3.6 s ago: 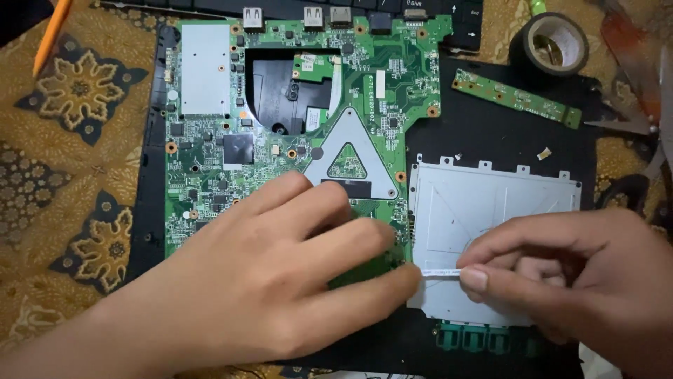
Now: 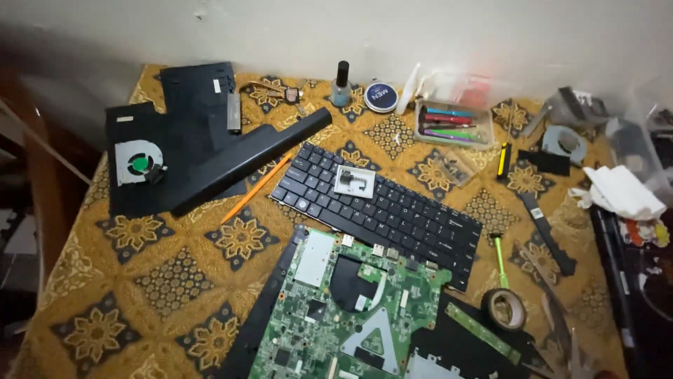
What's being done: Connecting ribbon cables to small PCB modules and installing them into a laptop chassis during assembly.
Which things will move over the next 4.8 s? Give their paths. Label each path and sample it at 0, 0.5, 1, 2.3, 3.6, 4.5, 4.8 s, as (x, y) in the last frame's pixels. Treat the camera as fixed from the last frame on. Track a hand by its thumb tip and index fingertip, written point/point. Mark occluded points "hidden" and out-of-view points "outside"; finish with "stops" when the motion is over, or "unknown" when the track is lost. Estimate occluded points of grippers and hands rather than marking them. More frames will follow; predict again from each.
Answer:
large green laptop motherboard: (339, 321) (339, 321) (339, 321) (333, 295) (316, 299) stops
narrow green circuit board: (483, 332) (483, 332) (483, 332) hidden hidden (474, 309) (473, 315)
short white ribbon cable: hidden outside outside outside (408, 364) (415, 354) (415, 354)

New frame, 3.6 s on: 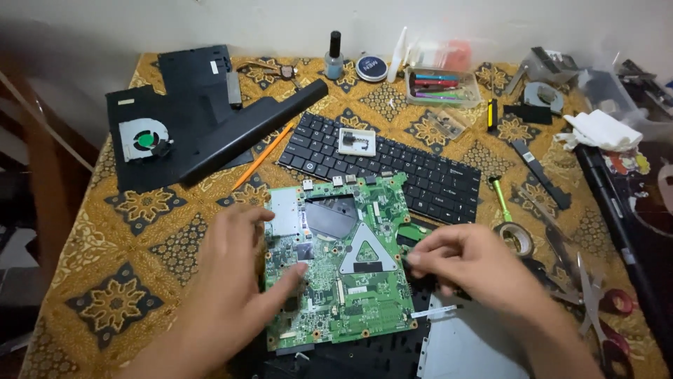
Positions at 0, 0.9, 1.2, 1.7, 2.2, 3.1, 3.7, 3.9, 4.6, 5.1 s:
narrow green circuit board: hidden (489, 260) (489, 265) (490, 268) (490, 267) (490, 269) (491, 270) (492, 271) (501, 318) (516, 320)
left hand: (307, 269)/(278, 219) (375, 346)/(378, 277) (373, 342)/(377, 277) (373, 344)/(377, 277) (372, 344)/(376, 277) (373, 345)/(375, 278) (374, 345)/(377, 281) (373, 346)/(376, 279) (389, 349)/(389, 281) (447, 329)/(445, 295)
right hand: (411, 262)/(407, 268) (491, 274)/(491, 249) (490, 272)/(492, 254) (489, 270)/(492, 257) (488, 271)/(491, 257) (486, 278)/(490, 259) (487, 278)/(491, 259) (488, 278)/(491, 260) (504, 319)/(496, 301) (509, 316)/(504, 306)

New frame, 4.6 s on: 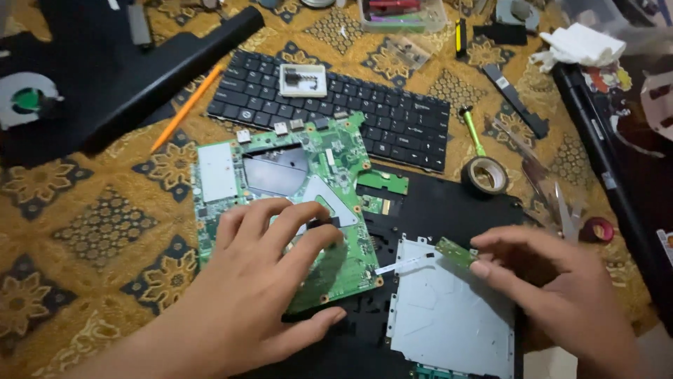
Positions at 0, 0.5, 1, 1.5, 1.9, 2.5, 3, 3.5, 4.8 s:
narrow green circuit board: (475, 264) (492, 264) (493, 264) (516, 293) (493, 354) outside outside stops
left hand: (346, 317)/(342, 240) (414, 286)/(411, 248) (409, 281)/(412, 256) (410, 315)/(411, 274) (441, 366)/(445, 341) outside outside outside outside
right hand: (479, 266)/(469, 247) (485, 262)/(479, 252) (491, 282)/(483, 249) (508, 307)/(511, 280) (485, 359)/(495, 329) outside outside outside outside

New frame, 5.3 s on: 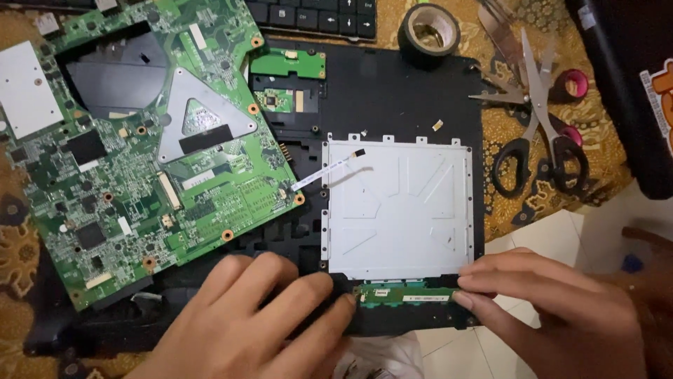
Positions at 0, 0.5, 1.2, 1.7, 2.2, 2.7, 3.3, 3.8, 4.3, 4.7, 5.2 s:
narrow green circuit board: (416, 295) (421, 297) (421, 297) (452, 265) (475, 301) (433, 318) (415, 298) stops
left hand: (363, 343)/(358, 301) (367, 338)/(368, 292) (372, 340)/(367, 290) (370, 279)/(379, 269) (395, 329)/(390, 329) (433, 303)/(429, 287) (351, 315)/(335, 304) (357, 315)/(354, 295) (356, 318)/(352, 292) (362, 314)/(354, 297) (371, 311)/(351, 301)
right hand: (463, 297)/(457, 282) (476, 303)/(448, 278) (480, 300)/(475, 289) (534, 263)/(529, 257) (547, 274)/(569, 247) (425, 271)/(438, 216) (455, 327)/(437, 288) (458, 314)/(435, 279) (457, 312)/(439, 285) (454, 319)/(432, 286) (458, 318)/(442, 299)

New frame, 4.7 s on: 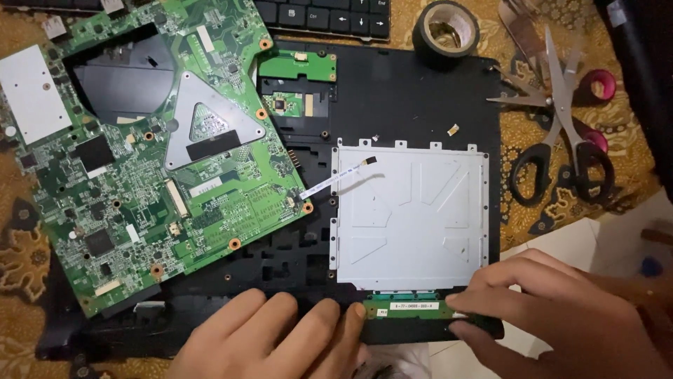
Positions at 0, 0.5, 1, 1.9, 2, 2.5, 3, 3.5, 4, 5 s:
narrow green circuit board: (424, 310) (426, 309) (425, 308) (417, 298) (418, 300) (424, 302) (425, 289) (423, 279) (435, 284) (416, 296)
left hand: (368, 328)/(359, 310) (377, 326)/(356, 314) (380, 321)/(367, 307) (362, 323)/(365, 297) (362, 320)/(368, 296) (360, 305)/(365, 296) (355, 294)/(369, 285) (346, 287)/(363, 278) (351, 288)/(360, 283) (380, 303)/(363, 329)
right hand: (463, 332)/(441, 297) (468, 329)/(452, 309) (462, 329)/(442, 299) (462, 304)/(443, 294) (460, 301)/(445, 293) (466, 286)/(462, 278) (480, 275)/(471, 271) (483, 268)/(471, 251) (500, 267)/(495, 238) (452, 314)/(446, 267)

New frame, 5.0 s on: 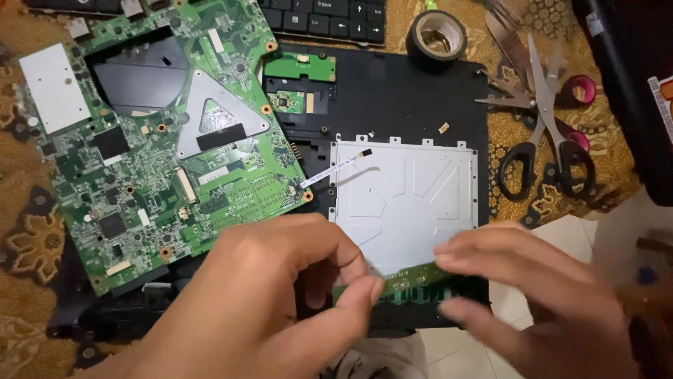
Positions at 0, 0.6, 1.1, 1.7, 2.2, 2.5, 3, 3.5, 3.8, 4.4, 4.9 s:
narrow green circuit board: (410, 279) (430, 235) (424, 250) (417, 275) (404, 256) (394, 264) (386, 264) (392, 272) (386, 276) (382, 284) (403, 292)
left hand: (376, 283)/(361, 308) (402, 313)/(414, 230) (407, 298)/(407, 265) (401, 289)/(407, 268) (370, 273)/(376, 257) (362, 294)/(371, 260) (351, 290)/(359, 261) (355, 291)/(363, 266) (352, 299)/(363, 267) (349, 314)/(365, 276) (388, 318)/(392, 306)
right hand: (444, 297)/(439, 253) (405, 293)/(413, 257) (425, 328)/(441, 258) (483, 298)/(467, 265) (508, 278)/(503, 258) (491, 290)/(449, 292) (466, 297)/(468, 277) (473, 307)/(477, 283) (462, 307)/(488, 261) (453, 322)/(498, 274) (435, 311)/(441, 265)

